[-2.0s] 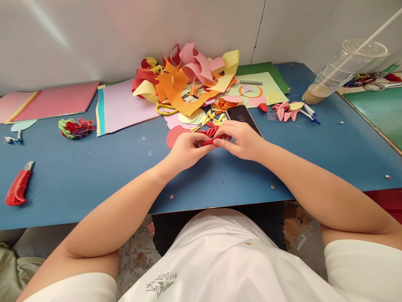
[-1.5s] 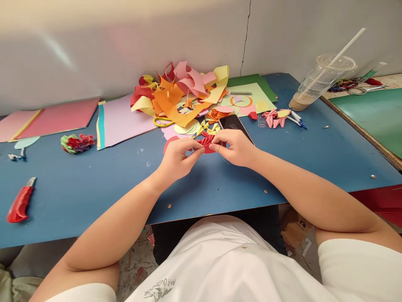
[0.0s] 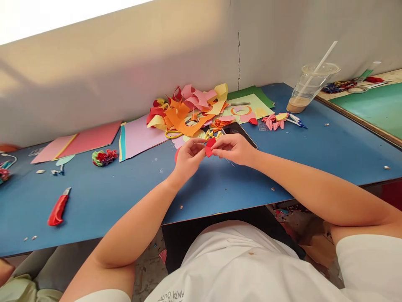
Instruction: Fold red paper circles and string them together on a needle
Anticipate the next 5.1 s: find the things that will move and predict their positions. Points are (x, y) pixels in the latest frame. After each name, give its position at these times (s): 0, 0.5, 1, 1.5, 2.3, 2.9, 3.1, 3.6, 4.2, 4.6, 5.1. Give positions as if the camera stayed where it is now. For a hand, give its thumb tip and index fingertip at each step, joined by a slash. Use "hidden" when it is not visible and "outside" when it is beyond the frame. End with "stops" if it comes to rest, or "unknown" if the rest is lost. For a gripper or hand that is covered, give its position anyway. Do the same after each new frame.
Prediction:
left hand: (210, 150)/(205, 143) (214, 156)/(211, 150) (210, 160)/(209, 158) (218, 156)/(209, 161) (216, 157)/(205, 161) (215, 156)/(207, 160) (216, 156)/(207, 159) (213, 153)/(200, 147) (216, 155)/(208, 152) (212, 157)/(210, 155) (218, 158)/(211, 160)
right hand: (211, 154)/(211, 153) (210, 155)/(215, 139) (208, 157)/(210, 153) (210, 155)/(214, 155) (204, 156)/(216, 156) (204, 155)/(222, 157) (204, 153)/(221, 156) (211, 150)/(219, 154) (210, 153)/(217, 156) (211, 154)/(213, 148) (211, 156)/(214, 155)

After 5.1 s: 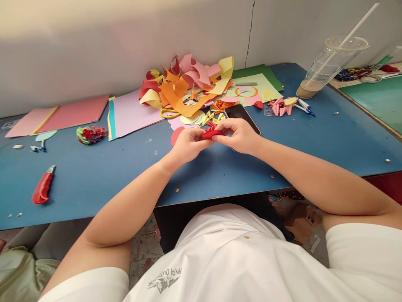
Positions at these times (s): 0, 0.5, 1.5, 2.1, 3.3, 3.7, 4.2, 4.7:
red paper circle: (212, 134) (209, 135) (207, 124) (212, 129) (197, 125) (192, 121) (204, 130) (209, 133)
thin metal needle: hidden hidden (227, 145) (227, 145) hidden hidden hidden (214, 142)
left hand: (217, 143)/(210, 144) (219, 144)/(213, 144) (214, 124)/(210, 133) (219, 137)/(200, 130) (201, 132)/(193, 119) (199, 127)/(183, 120) (211, 134)/(201, 128) (221, 139)/(208, 131)
right hand: (210, 139)/(213, 139) (209, 137)/(219, 142) (208, 130)/(214, 130) (209, 131)/(217, 134) (220, 135)/(219, 136) (224, 141)/(224, 142) (219, 138)/(221, 134) (216, 126)/(220, 119)

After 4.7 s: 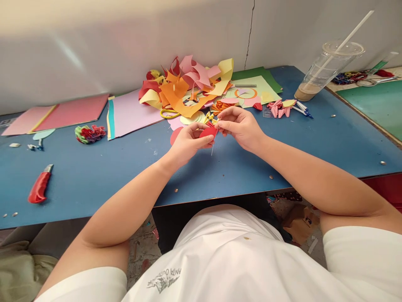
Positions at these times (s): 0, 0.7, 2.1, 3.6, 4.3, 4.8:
thin metal needle: (214, 143) (207, 141) (204, 147) hidden hidden (205, 148)
left hand: (220, 140)/(208, 132) (218, 140)/(208, 135) (220, 145)/(208, 137) (218, 141)/(210, 140) (215, 141)/(209, 142) (216, 142)/(208, 142)
right hand: (215, 127)/(220, 119) (210, 131)/(217, 123) (207, 143)/(215, 139) (209, 133)/(216, 136) (212, 133)/(214, 138) (209, 133)/(215, 137)

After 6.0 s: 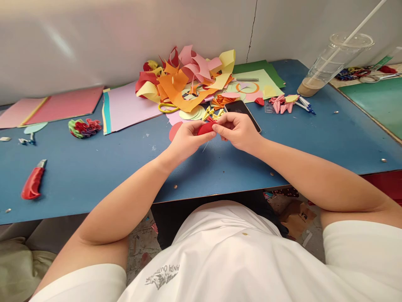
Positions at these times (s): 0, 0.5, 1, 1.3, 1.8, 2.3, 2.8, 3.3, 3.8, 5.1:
left hand: (219, 137)/(211, 135) (216, 134)/(210, 136) (218, 134)/(209, 136) (217, 136)/(209, 136) (218, 137)/(211, 134) (217, 134)/(206, 139) (218, 136)/(204, 140) (214, 133)/(204, 140) (215, 134)/(206, 139) (217, 136)/(208, 136)
right hand: (203, 130)/(217, 130) (207, 131)/(214, 130) (210, 131)/(216, 129) stops

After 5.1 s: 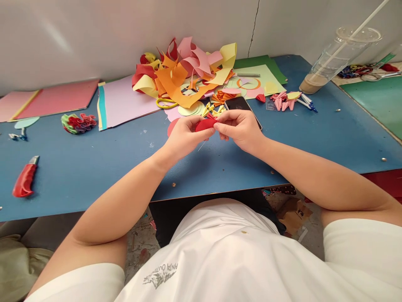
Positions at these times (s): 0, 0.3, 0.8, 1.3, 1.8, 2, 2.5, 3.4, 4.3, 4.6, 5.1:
left hand: (217, 133)/(208, 133) (218, 133)/(212, 131) (221, 133)/(210, 136) (215, 131)/(207, 136) (214, 130)/(199, 138) (215, 131)/(201, 138) (216, 131)/(201, 137) (218, 133)/(207, 136) (219, 131)/(207, 135) (217, 130)/(203, 136) (215, 131)/(209, 133)
right hand: (211, 128)/(217, 126) (210, 127)/(217, 126) (209, 130)/(224, 127) (207, 127)/(218, 127) (210, 127)/(214, 129) (207, 127)/(215, 130) (203, 124)/(217, 129) (203, 124)/(215, 129) (204, 123)/(214, 127) (204, 124)/(214, 126) (209, 130)/(214, 125)

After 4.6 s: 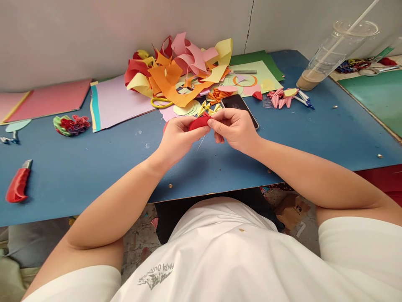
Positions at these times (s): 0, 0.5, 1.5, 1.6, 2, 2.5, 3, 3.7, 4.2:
left hand: (213, 130)/(198, 136) (211, 131)/(204, 133) (210, 131)/(196, 136) (211, 132)/(197, 136) (216, 131)/(203, 135) (215, 132)/(197, 138) (216, 133)/(209, 127) (217, 132)/(207, 133) (215, 133)/(202, 136)
right hand: (198, 125)/(210, 126) (204, 130)/(209, 125) (208, 128)/(211, 128) (208, 128)/(212, 128) (205, 127)/(214, 127) (201, 130)/(216, 129) (200, 125)/(209, 126) (199, 130)/(209, 127) (200, 131)/(210, 129)

